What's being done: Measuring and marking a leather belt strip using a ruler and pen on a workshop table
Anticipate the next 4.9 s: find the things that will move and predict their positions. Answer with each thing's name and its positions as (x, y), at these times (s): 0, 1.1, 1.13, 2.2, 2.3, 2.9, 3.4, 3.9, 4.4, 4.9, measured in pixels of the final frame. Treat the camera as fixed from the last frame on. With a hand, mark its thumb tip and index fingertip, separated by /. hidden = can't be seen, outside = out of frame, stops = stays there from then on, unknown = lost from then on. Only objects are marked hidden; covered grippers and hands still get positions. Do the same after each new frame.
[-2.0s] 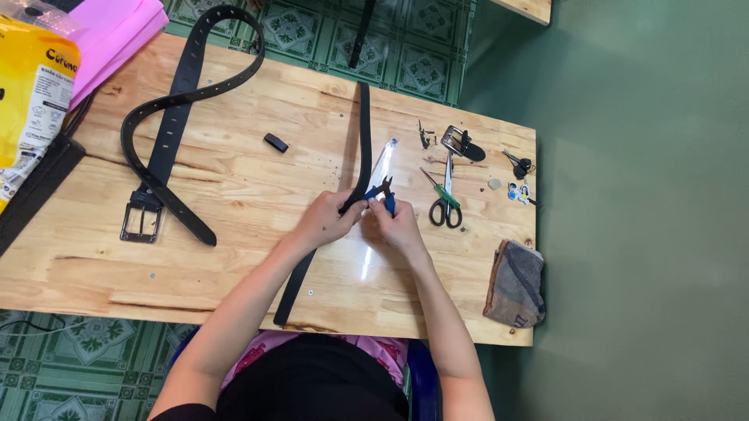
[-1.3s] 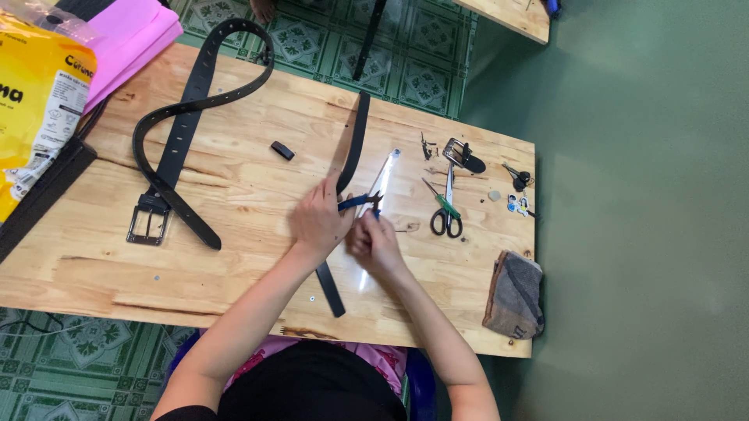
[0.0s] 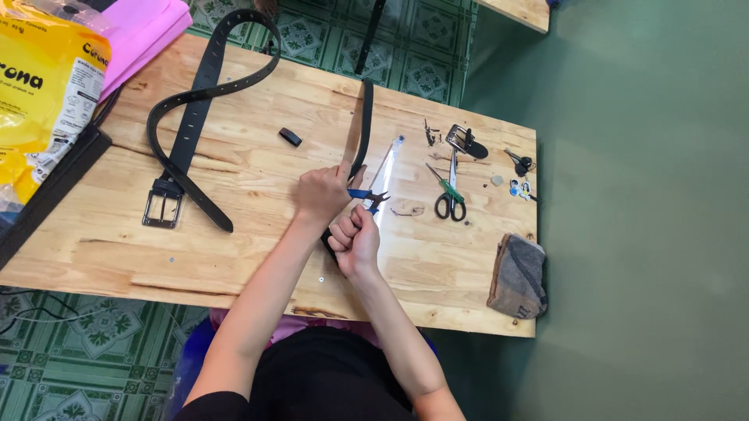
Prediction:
black leather strip without buckle: (350, 177) (346, 161) (346, 162) (355, 173) (353, 168) (340, 163) (344, 170) (345, 174) stops
blue-handled cutting pliers: (370, 199) (360, 182) (360, 182) (366, 193) (365, 188) (403, 154) (395, 181) (394, 176) (392, 178) (389, 187)
left hand: (362, 168)/(341, 179) (353, 177)/(339, 157) (351, 174)/(338, 160) (349, 175)/(346, 175) (347, 170)/(349, 170) (347, 159)/(355, 151) (362, 163)/(369, 156) (364, 166)/(373, 160) (364, 167)/(373, 162) (359, 175)/(370, 172)
right hand: (356, 204)/(361, 226) (359, 185)/(351, 197) (359, 185)/(351, 198) (359, 192)/(355, 217) (357, 188)/(353, 213) (390, 170)/(386, 160) (381, 182)/(375, 177) (381, 179)/(373, 188) (379, 183)/(374, 191) (380, 183)/(380, 191)

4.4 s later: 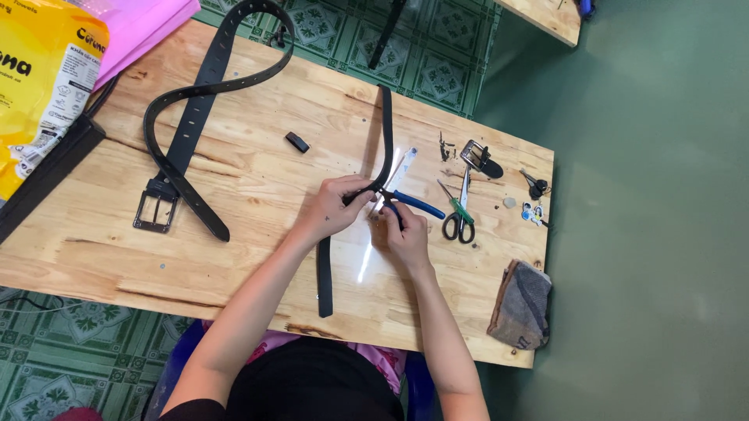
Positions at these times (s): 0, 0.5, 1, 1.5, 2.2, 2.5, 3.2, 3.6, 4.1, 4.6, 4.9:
black leather strip without buckle: (351, 196) (351, 199) (348, 200) (350, 200) (341, 180) (341, 185) (339, 183) (343, 191) (354, 191) stops
blue-handled cutting pliers: (400, 202) (397, 214) (392, 210) (392, 213) (401, 213) (401, 214) (405, 199) (415, 195) (401, 202) (423, 193) (420, 195)
left hand: (373, 191)/(382, 186) (366, 197)/(378, 196) (364, 199)/(375, 190) (365, 197)/(378, 190) (356, 173)/(364, 167) (358, 169)/(361, 181) (351, 176)/(350, 189) (355, 182)/(351, 195) (364, 189)/(360, 191) stops
right hand: (386, 207)/(381, 215) (388, 209)/(387, 217) (379, 210)/(374, 220) (378, 214)/(376, 221) (385, 212)/(379, 212) (385, 212)/(378, 214) (396, 210)/(387, 199) (401, 202)/(403, 196) (386, 211)/(391, 204) (411, 204)/(427, 203) (408, 204)/(419, 202)

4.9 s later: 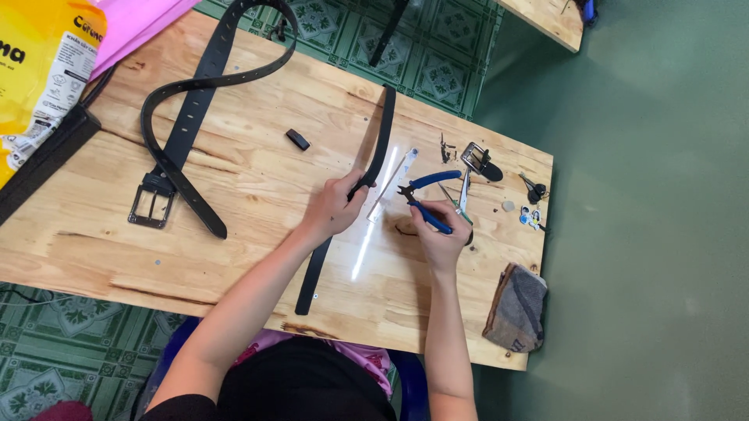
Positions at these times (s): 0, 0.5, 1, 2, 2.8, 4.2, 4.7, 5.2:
black leather strip without buckle: (352, 193) (355, 195) (367, 203) (369, 202) (363, 201) (353, 197) stops
blue-handled cutting pliers: (423, 196) (421, 192) (412, 197) (407, 210) (434, 202) (419, 224) (420, 229) (418, 231)
left hand: (363, 186)/(363, 190) (366, 191)/(368, 194) (374, 199)/(376, 212) (376, 202)/(382, 210) (366, 189)/(380, 192) (385, 211)/(386, 194) (388, 206)/(387, 193) (387, 203)/(385, 196)
right hand: (409, 205)/(421, 203) (423, 203)/(421, 199) (417, 208)/(415, 201) (402, 209)/(401, 209) (443, 206)/(432, 210) (458, 208)/(432, 178) (453, 215)/(432, 183) (431, 221)/(421, 188)

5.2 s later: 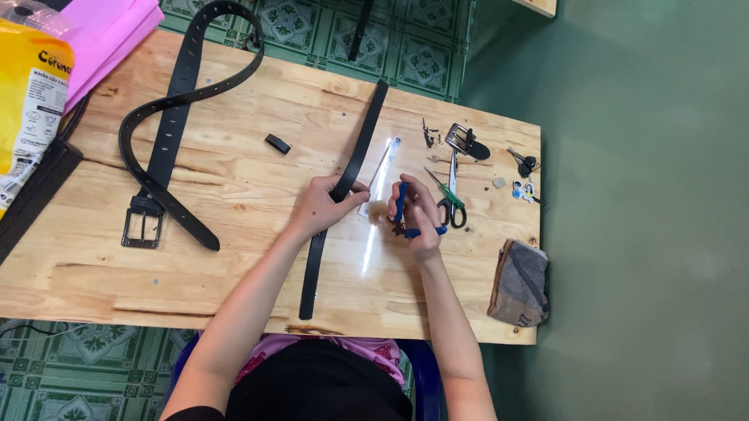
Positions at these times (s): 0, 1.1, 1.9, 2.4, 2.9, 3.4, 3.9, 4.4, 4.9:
blue-handled cutting pliers: (405, 219) (404, 214) (403, 206) (397, 212) (395, 214) (400, 221) (415, 208) (416, 212) (419, 207)
left hand: (371, 195)/(368, 188) (367, 191)/(367, 191) (362, 195)/(361, 196) (362, 195)/(362, 195) (361, 192)/(363, 197) (357, 181)/(360, 186) (361, 183)/(362, 188) (360, 189)/(363, 189) (360, 191)/(362, 173)
right hand: (417, 207)/(403, 175) (428, 227)/(407, 164) (458, 183)/(421, 170) (420, 193)/(415, 166) (419, 191)/(415, 179) (434, 181)/(425, 172) (455, 187)/(448, 169) (461, 191)/(451, 179) (456, 201)/(446, 188)

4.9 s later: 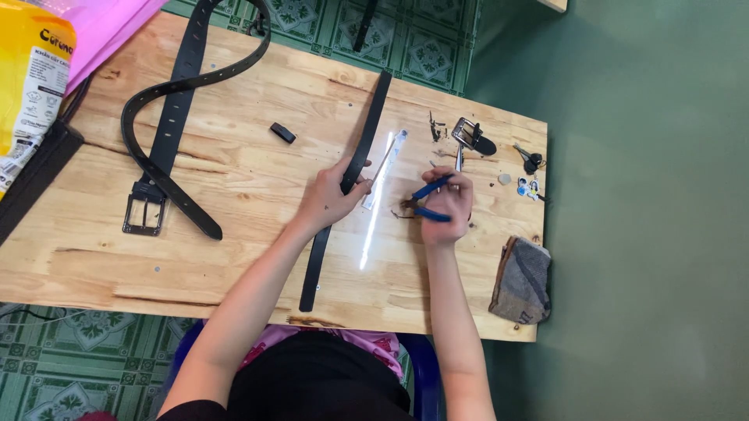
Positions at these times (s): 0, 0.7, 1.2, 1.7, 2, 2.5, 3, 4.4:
black leather strip without buckle: (346, 187) (344, 184) (344, 186) (344, 185) (345, 185) (345, 185) (347, 190) (334, 178)
blue-handled cutting pliers: (426, 201) (410, 178) (406, 187) stops
large black-handled scissors: (459, 164) (459, 164) (459, 164) (459, 164) (459, 164) (472, 189) (442, 196) (421, 187)
green-handled screwdriver: (449, 186) (449, 186) (448, 180) (447, 190) (445, 190) (436, 196) stops
left hand: (367, 184)/(369, 165) (363, 175)/(366, 160) (361, 178)/(366, 164) (361, 178)/(365, 163) (365, 179)/(367, 165) (364, 178)/(367, 165) (373, 190)/(374, 166) (363, 169)/(352, 159)
right hand: (464, 197)/(453, 183) (370, 194)/(366, 193) (442, 190)/(444, 173) (438, 190)/(440, 173) (440, 193)/(441, 177) (456, 191)/(470, 178) (428, 183)/(440, 167) (414, 184)/(464, 162)

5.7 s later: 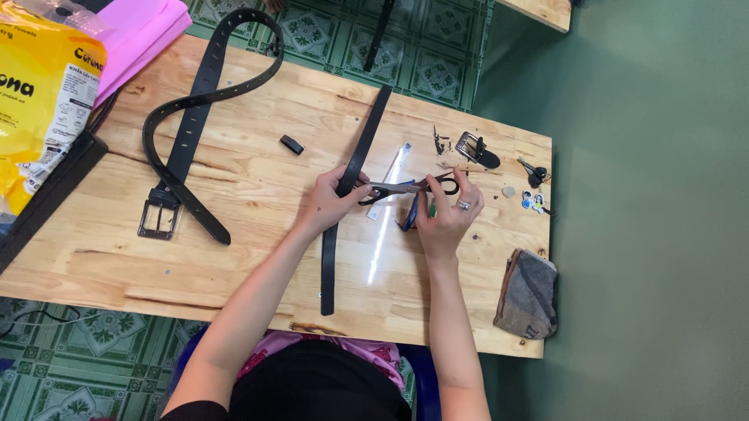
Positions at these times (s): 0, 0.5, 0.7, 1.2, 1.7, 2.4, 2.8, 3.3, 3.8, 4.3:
large black-handled scissors: (407, 188) (443, 179) (415, 176) (393, 190) (391, 192) (375, 180) (371, 175) (370, 180) (377, 188) (382, 185)
left hand: (371, 188)/(370, 177) (363, 180)/(373, 187) (359, 177)/(367, 179) (356, 175)/(362, 184) (358, 173)/(364, 182) (354, 180)/(356, 194) (355, 177)/(356, 186) (352, 186)/(360, 173) (347, 183)/(356, 171) (347, 183)/(357, 169)
right hand: (423, 187)/(429, 178) (438, 190)/(435, 195) (416, 196)/(415, 200) (392, 207)/(397, 205) (393, 209)/(395, 207) (417, 206)/(414, 203) (416, 200)/(409, 194) (419, 198)/(411, 194) (383, 204)/(391, 214) (388, 201)/(390, 215)

